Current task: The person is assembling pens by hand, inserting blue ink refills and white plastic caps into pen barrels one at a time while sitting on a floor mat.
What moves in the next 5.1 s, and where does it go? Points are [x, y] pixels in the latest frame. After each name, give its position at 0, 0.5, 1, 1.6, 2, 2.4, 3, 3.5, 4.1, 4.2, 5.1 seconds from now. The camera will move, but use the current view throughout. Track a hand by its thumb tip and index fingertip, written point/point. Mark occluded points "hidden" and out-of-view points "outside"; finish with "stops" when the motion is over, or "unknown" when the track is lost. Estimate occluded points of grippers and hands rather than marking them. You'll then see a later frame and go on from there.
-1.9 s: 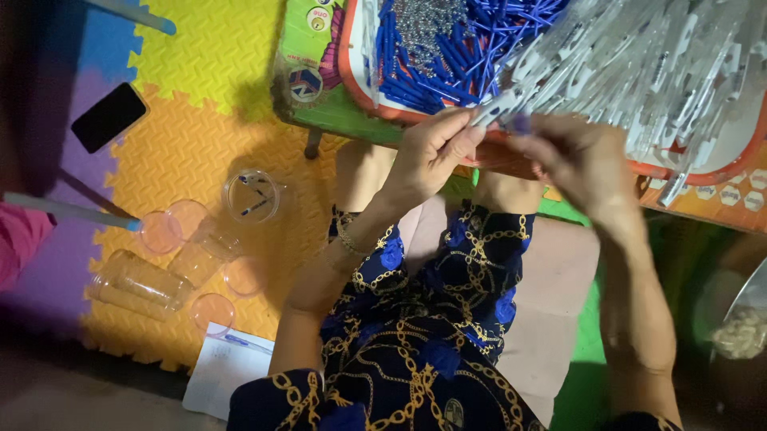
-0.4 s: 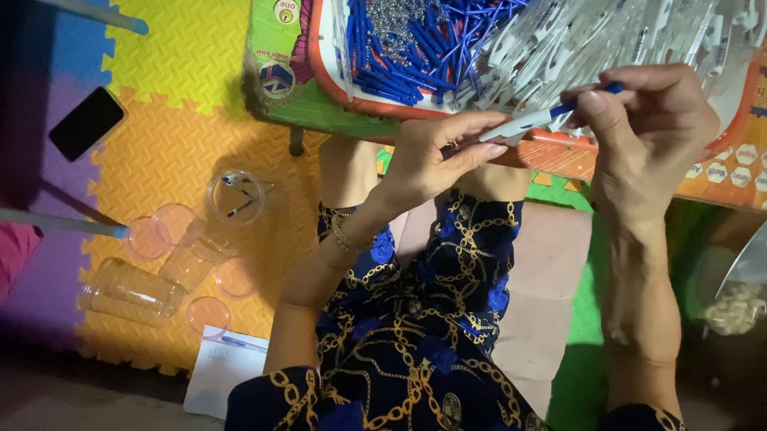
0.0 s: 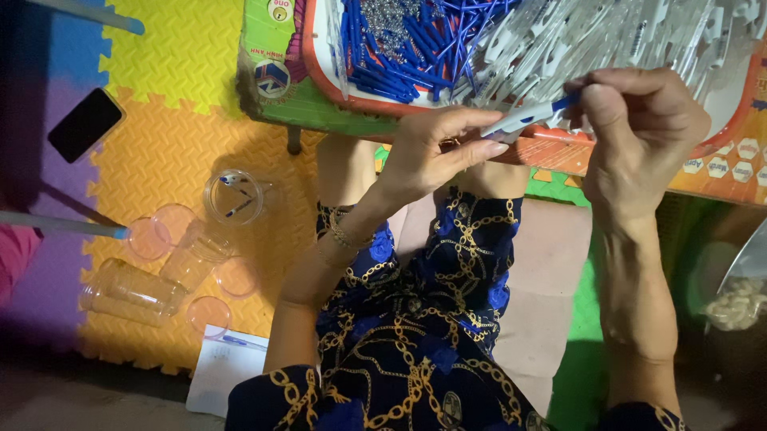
clear pen barrel with white clip: [513, 123] [519, 124] [518, 123] [526, 128] [526, 132] [527, 136] [534, 135] [467, 137] [177, 191] [191, 199] [215, 198]
blue plastic pen plunger: [569, 101] [566, 100] [562, 104] [575, 110] [567, 114] [579, 120] [531, 124] [494, 127] [159, 192] [175, 199] hidden
left hand: [498, 147]/[504, 115] [500, 154]/[512, 114] [496, 147]/[507, 116] [500, 155]/[513, 120] [501, 156]/[515, 124] [497, 158]/[516, 128] [510, 157]/[524, 126] [446, 153]/[463, 127] [189, 187]/[181, 194] [203, 186]/[193, 197] [251, 139]/[260, 132]
right hand: [587, 88]/[596, 79] [581, 90]/[590, 83] [579, 112]/[569, 104] [583, 99]/[596, 96] [583, 123]/[580, 115] [592, 116]/[589, 110] [595, 122]/[587, 135] [561, 131]/[556, 121] [517, 85]/[497, 73] [502, 95]/[482, 70] [479, 22]/[495, 38]

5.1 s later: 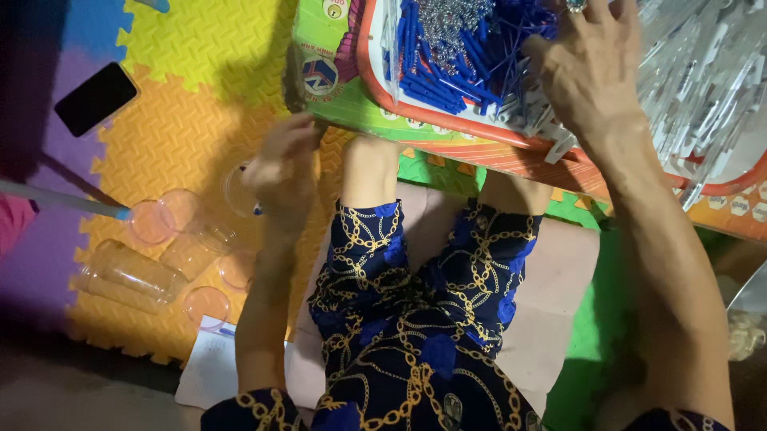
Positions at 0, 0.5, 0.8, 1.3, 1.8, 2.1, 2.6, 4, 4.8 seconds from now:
clear pen barrel with white clip: [247, 191] [265, 193] stops
thin blue ink refill: hidden [461, 69] [387, 39] [403, 37] [386, 38] [390, 30] [432, 30] [451, 24] [457, 39]
small metal spring: hidden hidden hidden hidden hidden hidden hidden [493, 29] [497, 52]
left hand: [305, 136]/[314, 130] [456, 77]/[455, 59] [357, 38]/[364, 33] [370, 37]/[378, 21] [362, 27]/[363, 10] [366, 23]/[366, 3] [424, 8]/outside [466, 29]/[482, 30] [481, 47]/[495, 49]
right hand: [537, 44]/[550, 61] [485, 60]/[487, 42] [471, 46]/[454, 36] [471, 55]/[473, 50] [438, 56]/[437, 52] [476, 34]/[477, 37] [494, 22]/[497, 26] [504, 22]/[516, 21] [499, 24]/[492, 30]

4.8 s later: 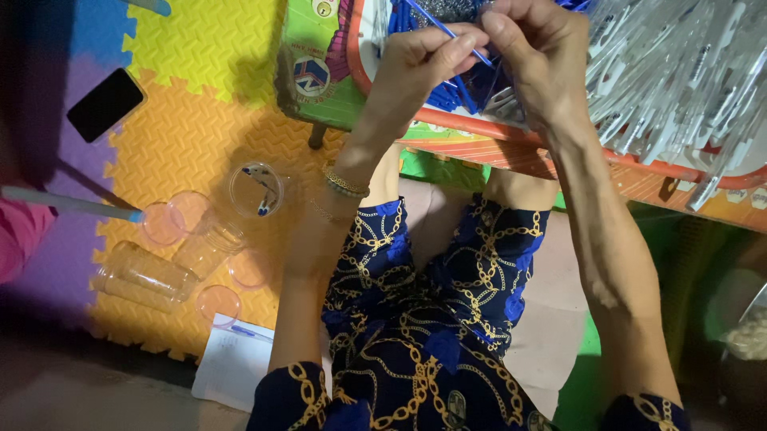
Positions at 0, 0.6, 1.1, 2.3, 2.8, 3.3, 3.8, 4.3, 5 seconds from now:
thin blue ink refill: [448, 32] [460, 33] [472, 39] [511, 57] [516, 53] [527, 63] [523, 124] hidden hidden
small metal spring: [491, 45] [495, 62] [503, 68] [511, 102] [525, 98] [535, 113] hidden hidden hidden
clear pen barrel with white clip: hidden hidden hidden hidden [640, 81] [529, 136] [518, 134] [428, 138] [406, 121]
left hand: [473, 40]/[489, 41] [465, 33]/[485, 30] [481, 38]/[499, 36] [510, 79]/[518, 44] [524, 77]/[529, 53] [535, 97]/[540, 73] [520, 145]/[524, 88] [435, 162]/[436, 123] [410, 140]/[417, 101]
right hand: [491, 14]/[485, 21] [496, 64]/[496, 59] [502, 70]/[505, 61] [610, 69]/[613, 75] [654, 79]/[643, 92] [526, 144]/[529, 129] [512, 145]/[520, 127] [564, 31]/[570, 15] [465, 79]/[460, 50]

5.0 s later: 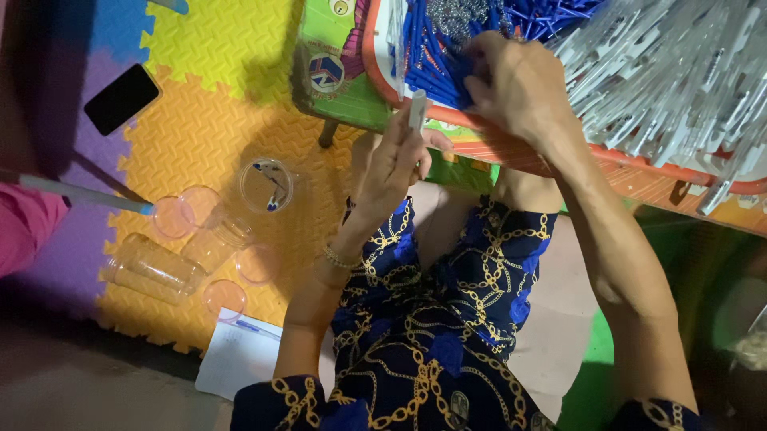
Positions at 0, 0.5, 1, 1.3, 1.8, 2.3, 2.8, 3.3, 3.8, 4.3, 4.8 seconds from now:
clear pen barrel with white clip: [416, 117] [464, 111] [479, 119] [479, 120] [471, 106] [496, 137] [499, 146] [508, 159] [505, 152] [516, 149] [527, 145]
blue plastic pen plunger: hidden [530, 78] [563, 90] [499, 132] [532, 132] [570, 123] [564, 131] [575, 139] [578, 139] [596, 132] [595, 128]
left hand: [420, 136]/[428, 98] [457, 130]/[469, 99] [473, 136]/[487, 109] [487, 136]/[493, 132] [481, 127]/[495, 118] [494, 153]/[502, 120] [494, 161]/[504, 135] [499, 168]/[515, 147] [500, 161]/[515, 154] [516, 163]/[518, 137] [525, 163]/[531, 141]
right hand: [475, 78]/[471, 50] [527, 62]/[529, 31] [572, 67]/[570, 41] [489, 156]/[506, 133] [545, 144]/[555, 129] [604, 128]/[611, 115] [598, 130]/[605, 112] [583, 142]/[603, 125] [602, 135]/[600, 121] [604, 124]/[641, 121] [599, 122]/[622, 112]

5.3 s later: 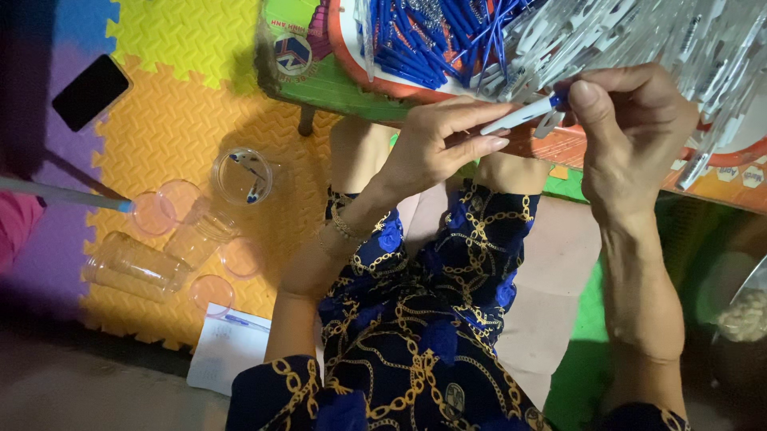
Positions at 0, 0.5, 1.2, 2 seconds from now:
clear pen barrel with white clip: [512, 119] [529, 118] [539, 119] [384, 116]
blue plastic pen plunger: [561, 97] [581, 105] [590, 100] hidden
left hand: [502, 141]/[510, 104] [517, 142]/[530, 100] [517, 139]/[531, 106] [353, 140]/[377, 123]
right hand: [575, 83]/[579, 84] [593, 96]/[604, 92] [609, 85]/[609, 93] [604, 110]/[592, 101]

